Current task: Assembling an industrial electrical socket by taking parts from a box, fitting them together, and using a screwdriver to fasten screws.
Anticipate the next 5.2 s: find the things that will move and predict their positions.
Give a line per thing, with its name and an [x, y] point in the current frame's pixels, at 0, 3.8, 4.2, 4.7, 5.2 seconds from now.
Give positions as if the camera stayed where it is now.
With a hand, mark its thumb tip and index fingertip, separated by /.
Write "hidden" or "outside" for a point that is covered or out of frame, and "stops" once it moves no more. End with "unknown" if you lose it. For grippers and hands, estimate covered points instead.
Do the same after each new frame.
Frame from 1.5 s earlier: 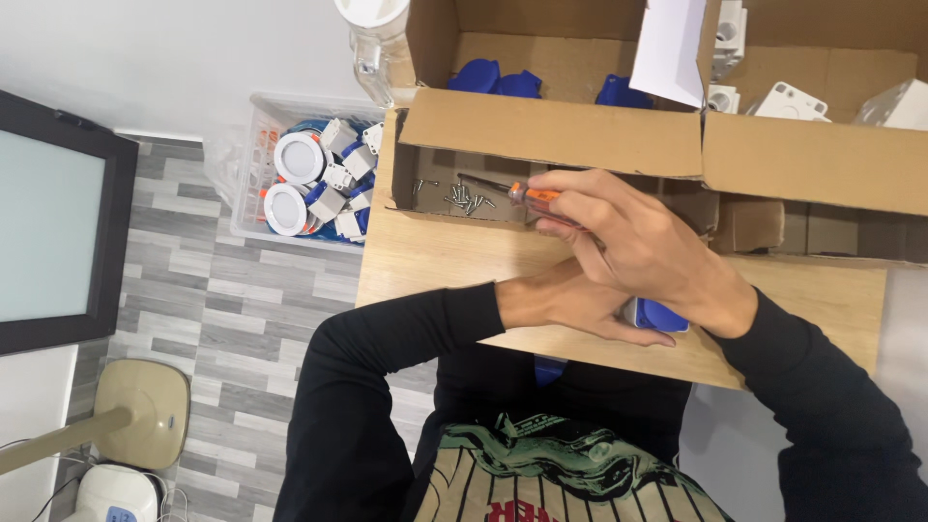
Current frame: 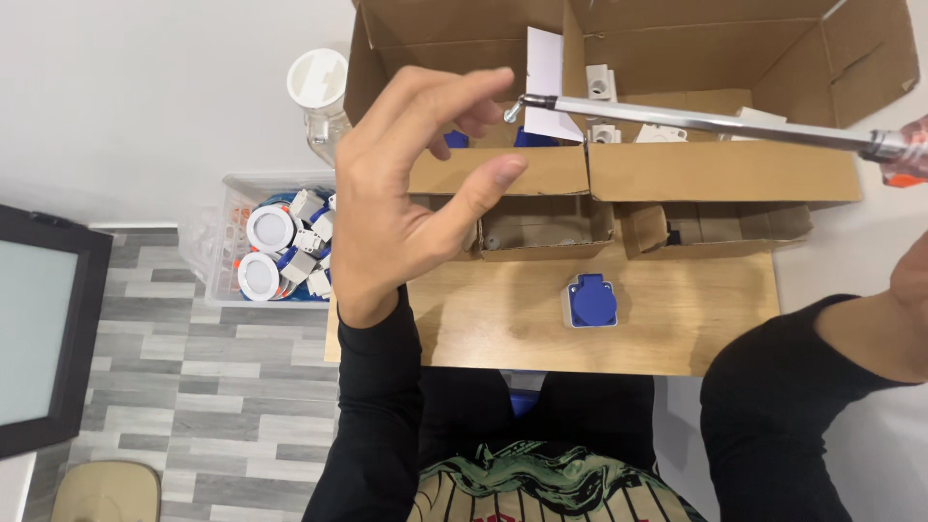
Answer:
orange-handled screwdriver: [856, 142] [815, 281] [764, 290] [726, 275] [693, 240]
blue-capped industrial socket: [590, 303] [590, 303] [604, 313] [597, 324] [585, 318]
small silver screw: [513, 110] [604, 308] [635, 318] [630, 308] [629, 299]
left hand: [518, 148]/[506, 81] [607, 315]/[617, 279] [554, 323]/[609, 301] [555, 316]/[583, 306] [584, 350]/[614, 302]
right hand: outside [894, 271]/[859, 224] [796, 308]/[765, 258] [749, 293]/[722, 237] [647, 294]/[684, 226]

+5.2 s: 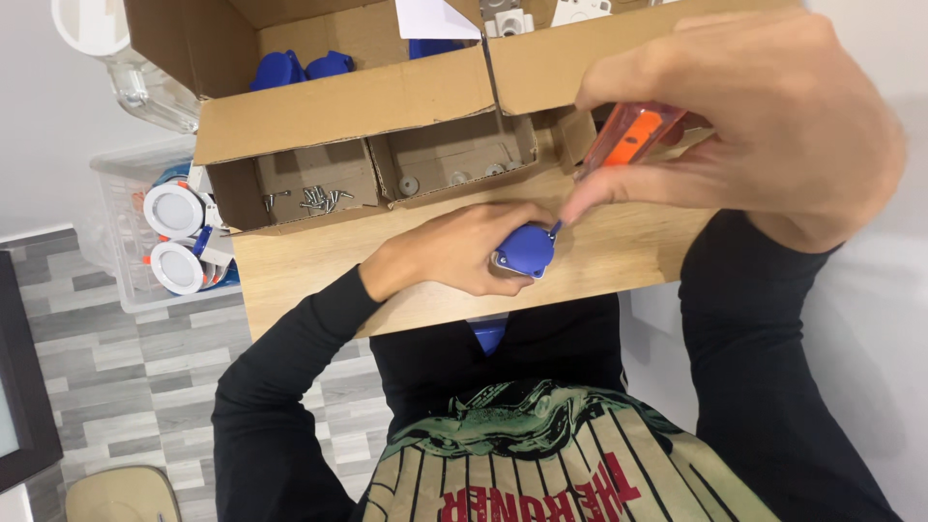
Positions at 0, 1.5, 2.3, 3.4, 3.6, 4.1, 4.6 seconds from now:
orange-handled screwdriver: [616, 149] [578, 189] [564, 175] [575, 181] [564, 181] [601, 203] [557, 184]
blue-capped industrial socket: [523, 251] [506, 246] stops
small silver screw: [551, 236] [525, 220] [519, 221] hidden hidden [520, 223] hidden
left hand: [528, 285]/[552, 226] [518, 276]/[527, 221] stops
right hand: [570, 227]/[605, 132] [573, 223]/[536, 158] [540, 215]/[531, 139] [522, 225]/[544, 127] [521, 240]/[534, 130] [612, 217]/[559, 160] [516, 249]/[528, 146]

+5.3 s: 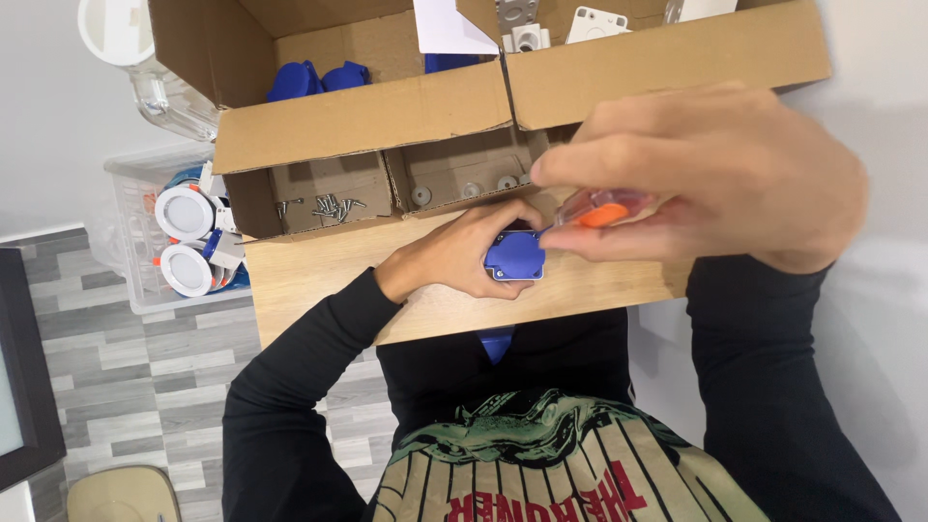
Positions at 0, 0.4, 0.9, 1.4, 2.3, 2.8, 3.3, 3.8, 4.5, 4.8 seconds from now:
orange-handled screwdriver: [592, 212] [595, 223] [590, 222] [585, 224] [589, 216] [595, 228] [599, 209] [561, 142] [378, 183] [374, 173]
blue-capped industrial socket: [515, 255] [515, 255] [515, 255] [515, 255] [515, 255] [514, 257] [520, 254] [529, 257] stops
small silver screw: hidden hidden hidden hidden hidden hidden hidden hidden [280, 223] [249, 221]
left hand: [527, 287]/[536, 232] [529, 285]/[536, 233] [529, 287]/[539, 233] [528, 287]/[541, 229] [531, 286]/[540, 232] [527, 289]/[539, 232] [529, 290]/[538, 231] [532, 292]/[542, 240] [537, 303]/[547, 237] [546, 310]/[553, 249]
right hand: [548, 237]/[557, 179] [627, 244]/[544, 209] [588, 261]/[562, 206] [629, 212]/[531, 201] [602, 233]/[533, 193] [626, 240]/[562, 212] [599, 265]/[588, 192] [626, 148]/[613, 82] [410, 199]/[396, 147] [416, 179]/[425, 129]

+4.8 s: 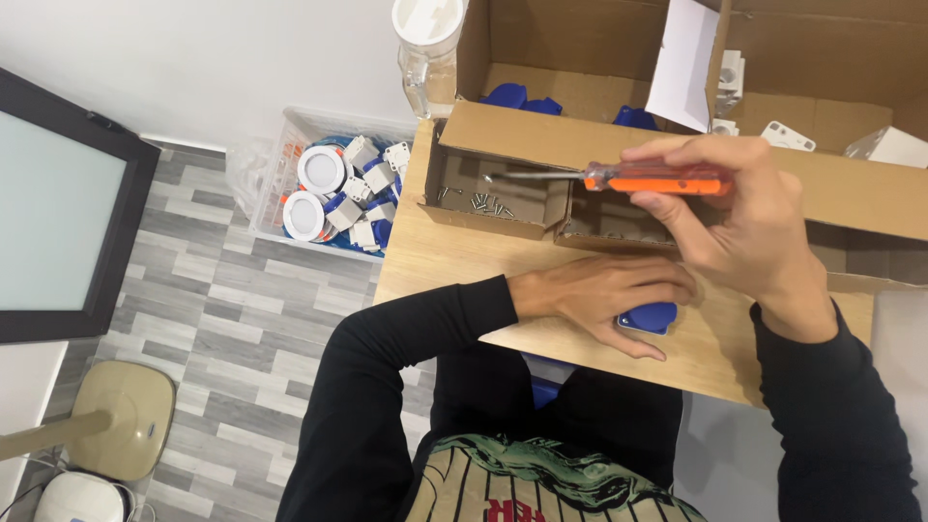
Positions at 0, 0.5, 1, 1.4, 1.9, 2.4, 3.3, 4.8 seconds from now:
orange-handled screwdriver: [609, 177] [626, 174] [747, 275] [721, 401] [738, 508] outside [837, 406] [784, 302]
blue-capped industrial socket: [648, 315] [651, 321] [637, 300] [637, 300] [637, 300] [637, 300] [633, 304] [625, 325]
small silver screw: [487, 178] [495, 176] [532, 248] [520, 376] [523, 459] [580, 486] [674, 431] [711, 288]
left hand: [662, 359]/[691, 305] [666, 369]/[689, 318] [512, 305]/[488, 280] [523, 376]/[518, 351] [523, 446]/[524, 443] [589, 458]/[592, 433] [624, 351]/[658, 293] [651, 347]/[657, 286]
right hand: [639, 193]/[680, 156] [661, 189]/[708, 151] [827, 300]/[901, 272] [808, 439]/[859, 414] outside outside [899, 386]/outside [781, 336]/[808, 278]

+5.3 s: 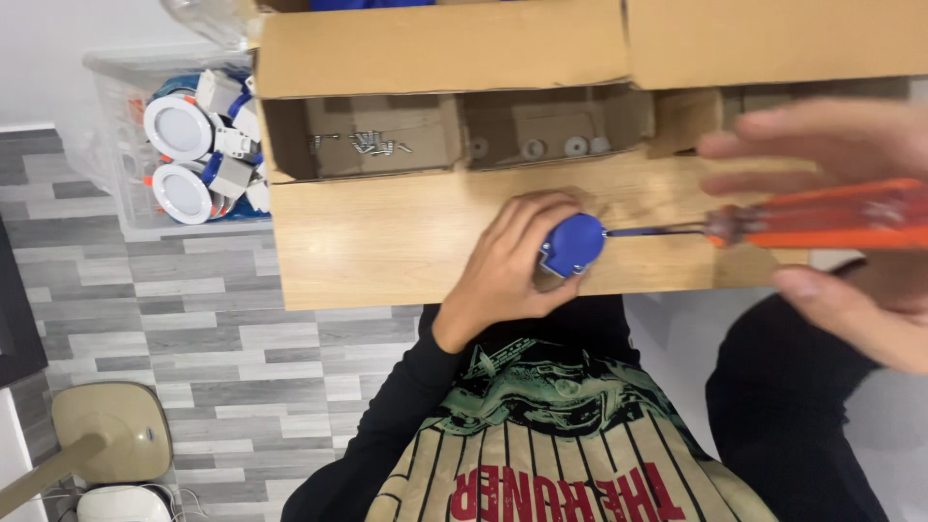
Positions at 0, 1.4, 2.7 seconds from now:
orange-handled screwdriver: [754, 225] [755, 197] [803, 225]
small silver screw: [605, 233] [709, 178] [691, 193]
left hand: [591, 280]/[578, 210] [601, 254]/[580, 190] [604, 252]/[583, 192]
right hand: [771, 260]/[739, 145] [684, 216]/[751, 147] [823, 202]/[763, 189]

